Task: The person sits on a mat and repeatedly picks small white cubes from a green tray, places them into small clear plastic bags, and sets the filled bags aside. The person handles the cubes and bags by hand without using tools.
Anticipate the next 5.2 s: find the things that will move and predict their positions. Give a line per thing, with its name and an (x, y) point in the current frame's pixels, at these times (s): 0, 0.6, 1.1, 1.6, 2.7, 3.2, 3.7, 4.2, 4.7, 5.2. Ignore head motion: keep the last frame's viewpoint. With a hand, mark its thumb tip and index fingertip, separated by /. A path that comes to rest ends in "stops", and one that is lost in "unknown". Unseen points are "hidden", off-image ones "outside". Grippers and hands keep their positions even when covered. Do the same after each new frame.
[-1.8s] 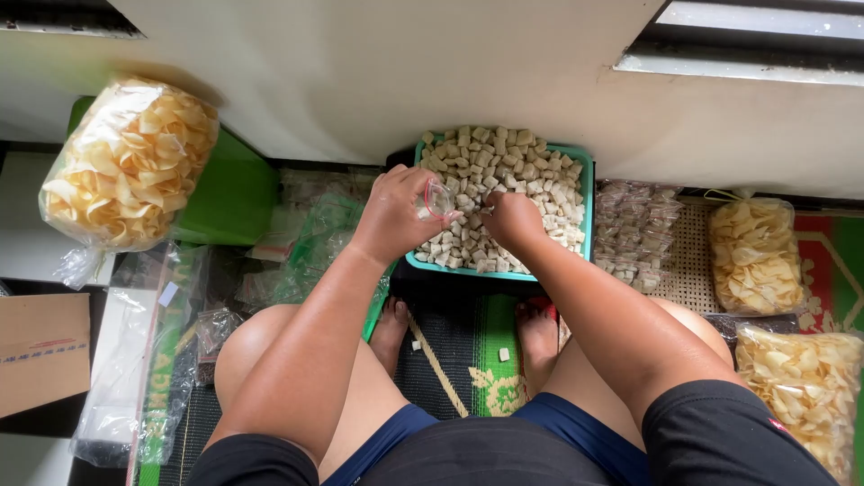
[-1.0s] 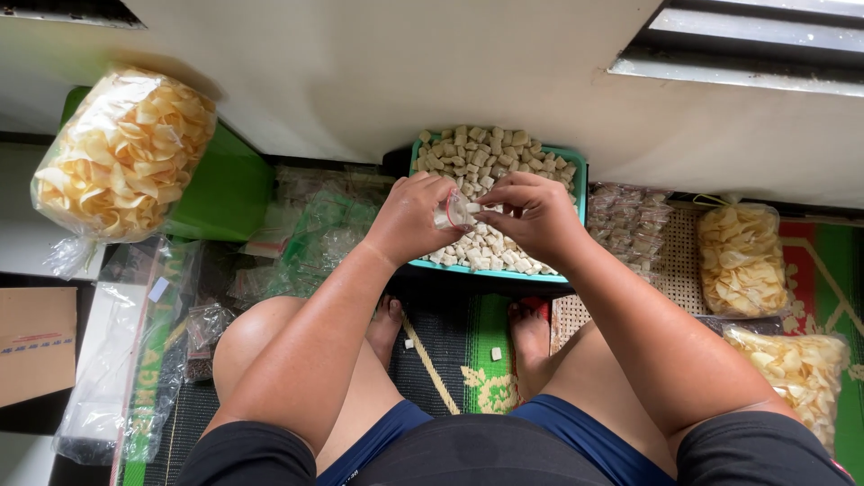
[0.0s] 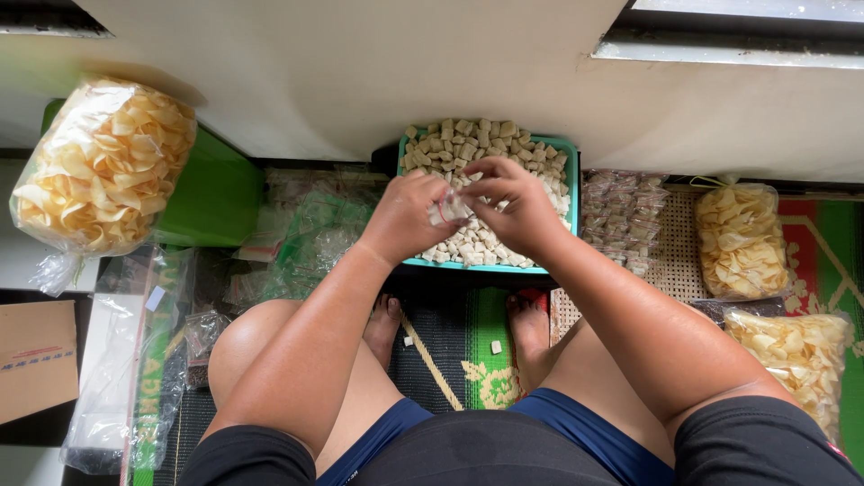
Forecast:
small clear zip bag: (448, 211) (397, 190) (405, 195) (450, 215) (453, 202) (450, 199) (453, 205) (452, 201) (453, 202) (438, 204)
left hand: (466, 218)/(444, 208) (422, 199)/(400, 185) (429, 210)/(409, 188) (469, 236)/(451, 214) (454, 203)/(455, 187) (455, 197)/(452, 184) (460, 207)/(455, 191) (452, 193)/(450, 184) (462, 202)/(458, 184) (458, 219)/(458, 197)
right hand: (468, 201)/(462, 199) (478, 265)/(466, 257) (454, 232)/(456, 230) (464, 216)/(460, 206) (476, 208)/(478, 200) (482, 201)/(479, 203) (472, 207)/(467, 203) (475, 202)/(477, 216) (484, 201)/(478, 202) (454, 198)/(445, 192)

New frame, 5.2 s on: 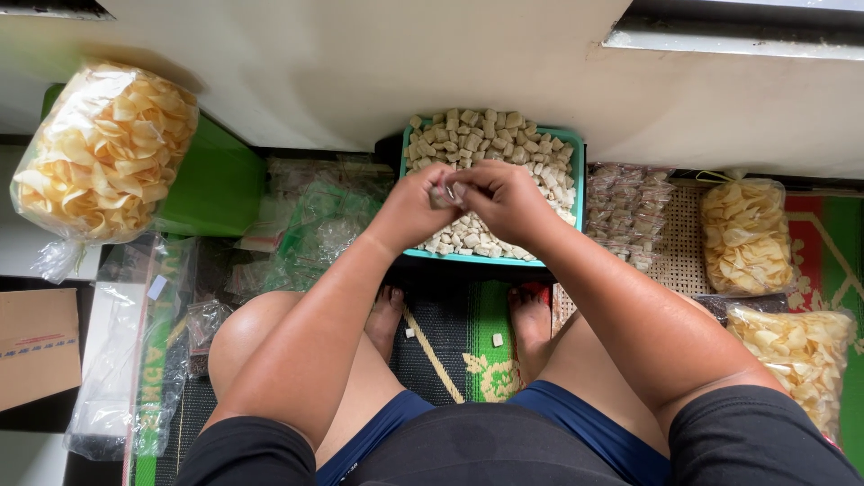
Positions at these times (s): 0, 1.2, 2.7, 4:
small clear zip bag: (444, 194) (425, 188) (470, 203) (449, 199)
small white cube: hidden hidden (484, 189) (466, 186)
left hand: (464, 209)/(464, 188) (441, 207)/(430, 182) (480, 218)/(472, 203) (460, 212)/(442, 195)
right hand: (460, 188)/(451, 182) (480, 220)/(483, 212) (480, 188)/(479, 190) (472, 194)/(476, 185)

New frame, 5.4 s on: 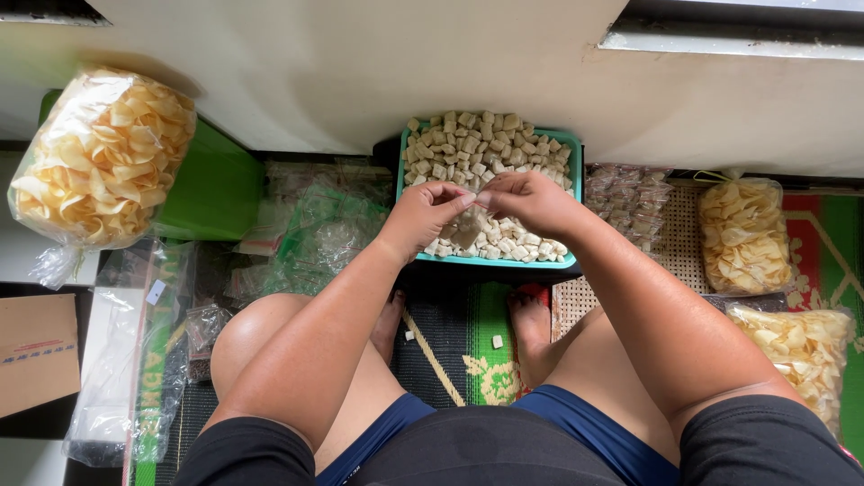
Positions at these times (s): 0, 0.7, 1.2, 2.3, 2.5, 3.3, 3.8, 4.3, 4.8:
small clear zip bag: (466, 224) (463, 234) (464, 238) (474, 220) (505, 205) (731, 288) hidden hidden hidden
left hand: (472, 197)/(469, 194) (471, 208)/(464, 198) (478, 217)/(469, 209) (483, 193)/(479, 189) (490, 179)/(499, 185) (428, 242)/(423, 223) (398, 238)/(393, 222) (433, 249)/(430, 235) (431, 181)/(419, 167)
right hand: (481, 199)/(475, 205) (476, 218)/(478, 210) (474, 226)/(479, 218) (482, 201)/(484, 193) (509, 196)/(511, 192) (734, 279)/(734, 276) (601, 262)/(598, 259) (646, 227)/(646, 218) (534, 202)/(530, 183)

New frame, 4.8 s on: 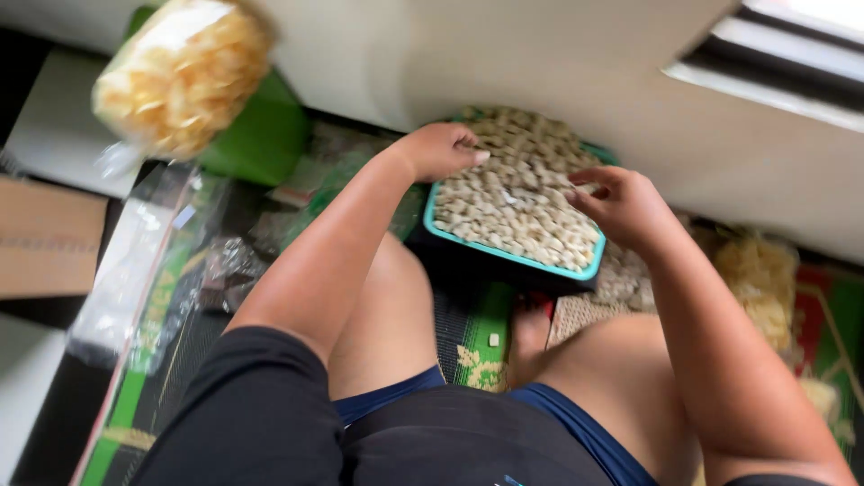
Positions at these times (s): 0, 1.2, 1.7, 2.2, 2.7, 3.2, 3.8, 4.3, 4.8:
small clear zip bag: hidden hidden hidden (262, 175) (532, 153) (567, 130) (547, 151) (527, 153) (520, 153)
left hand: (483, 158)/(472, 145) (258, 249)/(266, 255) (268, 228)/(279, 241) (247, 186)/(248, 192) (516, 142)/(507, 141) (559, 168)/(545, 155) (531, 142)/(528, 141) (512, 123)/(516, 130) (504, 119)/(508, 125)
right hand: (576, 197)/(575, 180) (547, 207)/(552, 182) (550, 199)/(557, 179) (521, 183)/(524, 174) (549, 170)/(544, 176) (580, 146)/(577, 151) (563, 162)/(564, 165) (526, 194)/(529, 200) (556, 164)/(550, 172)

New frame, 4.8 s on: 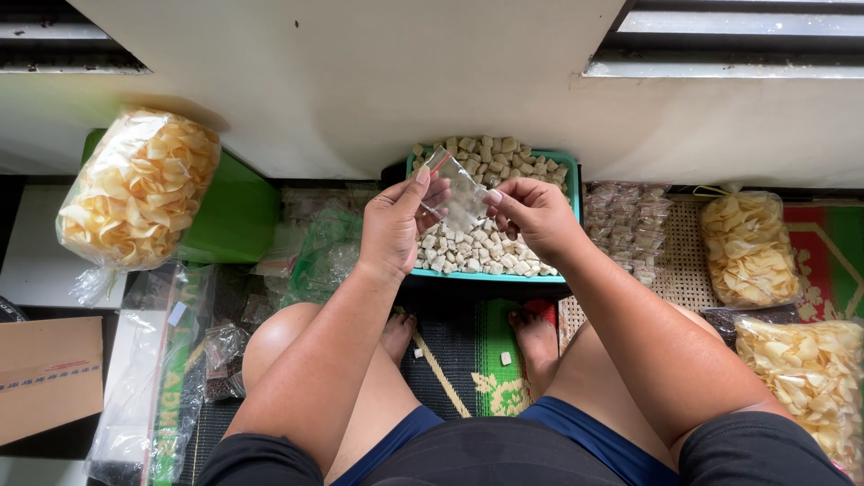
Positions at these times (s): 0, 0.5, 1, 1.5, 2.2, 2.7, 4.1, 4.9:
small clear zip bag: (454, 193) (452, 206) (449, 213) (444, 216) (464, 230) (450, 237) (395, 189) (441, 202)
left hand: (427, 170)/(434, 171) (468, 230)/(472, 162) (470, 227)/(463, 183) (479, 238)/(460, 198) (476, 248)/(470, 218) (463, 248)/(463, 237) (426, 204)/(412, 190) (456, 215)/(441, 191)
right hand: (492, 194)/(490, 201) (486, 210)/(486, 219) (487, 210)/(487, 216) (481, 199)/(476, 200) (490, 259)/(459, 227) (500, 247)/(473, 219) (508, 201)/(507, 186) (483, 196)/(483, 176)

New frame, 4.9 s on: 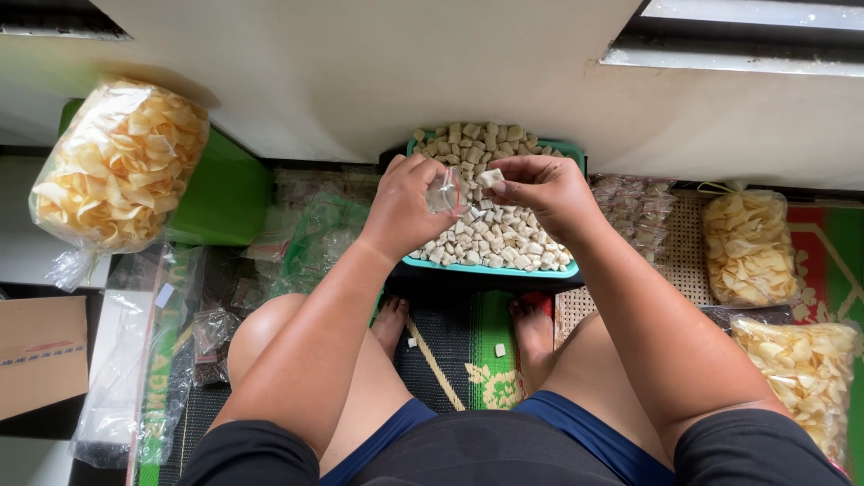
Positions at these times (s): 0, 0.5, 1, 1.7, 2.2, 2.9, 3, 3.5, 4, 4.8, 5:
small clear zip bag: (447, 193) (469, 210) (466, 217) (465, 228) (454, 221) (429, 198) (433, 198) (429, 201) (427, 203) (464, 208) (470, 214)
small white cube: (491, 177) hidden hidden hidden (451, 223) (429, 204) (432, 205) (426, 208) (424, 209) hidden hidden
small white cube: hidden hidden hidden hidden hidden hidden hidden hidden (504, 175) (477, 206) hidden
left hand: (462, 208)/(447, 181) (484, 219)/(467, 206) (473, 223)/(461, 211) (466, 230)/(457, 219) (476, 230)/(455, 208) (462, 212)/(444, 185) (464, 216)/(446, 185) (461, 219)/(445, 189) (453, 219)/(439, 188) (480, 223)/(465, 191) (487, 221)/(472, 203)
right hand: (491, 188)/(492, 166) (472, 218)/(475, 202) (461, 226)/(470, 224) (457, 236)/(460, 235) (476, 216)/(450, 219) (518, 198)/(515, 193) (516, 196)/(514, 194) (497, 200)/(501, 193) (514, 183)/(509, 177) (487, 214)/(489, 202) (477, 221)/(475, 205)

